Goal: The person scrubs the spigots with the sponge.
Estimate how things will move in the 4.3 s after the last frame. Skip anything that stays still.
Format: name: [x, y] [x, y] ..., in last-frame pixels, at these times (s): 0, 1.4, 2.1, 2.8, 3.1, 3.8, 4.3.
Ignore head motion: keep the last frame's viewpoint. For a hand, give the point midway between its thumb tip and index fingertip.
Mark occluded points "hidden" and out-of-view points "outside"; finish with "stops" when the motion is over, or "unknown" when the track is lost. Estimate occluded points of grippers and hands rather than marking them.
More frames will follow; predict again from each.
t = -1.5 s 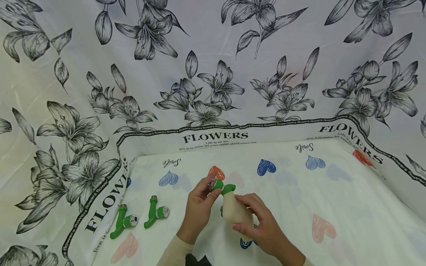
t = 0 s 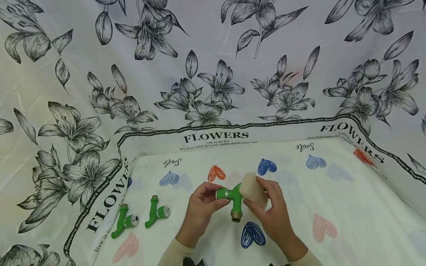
beige sponge: [253, 191] [242, 204] [247, 196] [251, 193] [245, 198] [238, 209] [244, 197]
left hand: [220, 195] [217, 192] [221, 196] [222, 196] [219, 195] [221, 194] [228, 204]
right hand: [245, 191] [236, 204] [241, 196] [243, 191] [238, 196] [233, 207] [238, 195]

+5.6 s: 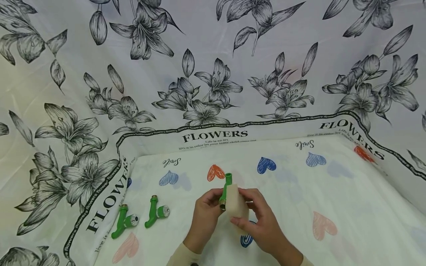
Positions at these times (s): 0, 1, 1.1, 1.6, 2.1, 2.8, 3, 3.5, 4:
green spigot: [225, 191] [225, 194] [223, 194] [221, 191] [226, 190] [222, 183] [222, 183] [226, 187] [227, 187]
right hand: [230, 204] [234, 199] [232, 202] [231, 204] [236, 195] [229, 203] [228, 204] [234, 196] [233, 197]

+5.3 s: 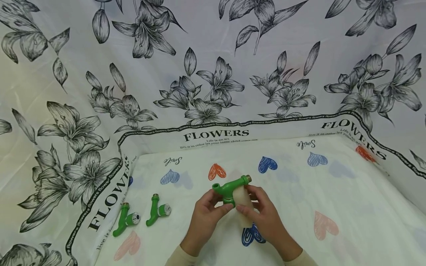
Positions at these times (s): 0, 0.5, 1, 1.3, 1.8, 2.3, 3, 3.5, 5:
green spigot: [229, 188] [224, 184] [225, 186] [228, 191] [227, 189] [222, 190] [219, 192] stops
beige sponge: [244, 203] [236, 206] [239, 207] [244, 206] [239, 207] [240, 200] [243, 198] [235, 205] [236, 204]
left hand: [227, 198] [222, 194] [219, 192] [222, 192] [223, 192] [220, 193] [216, 193] stops
right hand: [235, 196] [230, 202] [231, 201] [235, 197] [232, 203] [235, 199] [238, 194] [230, 204] [231, 203]

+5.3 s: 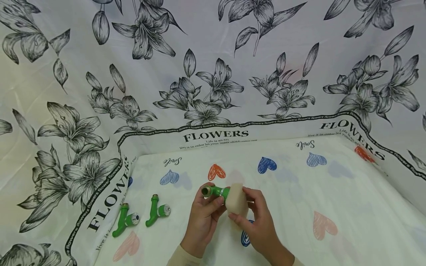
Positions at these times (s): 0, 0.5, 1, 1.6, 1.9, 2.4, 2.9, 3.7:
green spigot: [216, 192] [217, 194] [213, 189] [194, 195] [192, 199] [191, 203] [191, 203] [190, 207]
beige sponge: [236, 203] [240, 198] [236, 204] [246, 205] [244, 210] [239, 212] [228, 239] [237, 243]
left hand: [214, 192] [215, 194] [208, 187] [187, 195] [185, 199] [184, 202] [190, 197] [200, 204]
right hand: [231, 201] [235, 196] [230, 202] [238, 203] [235, 210] [230, 214] [221, 241] [228, 219]

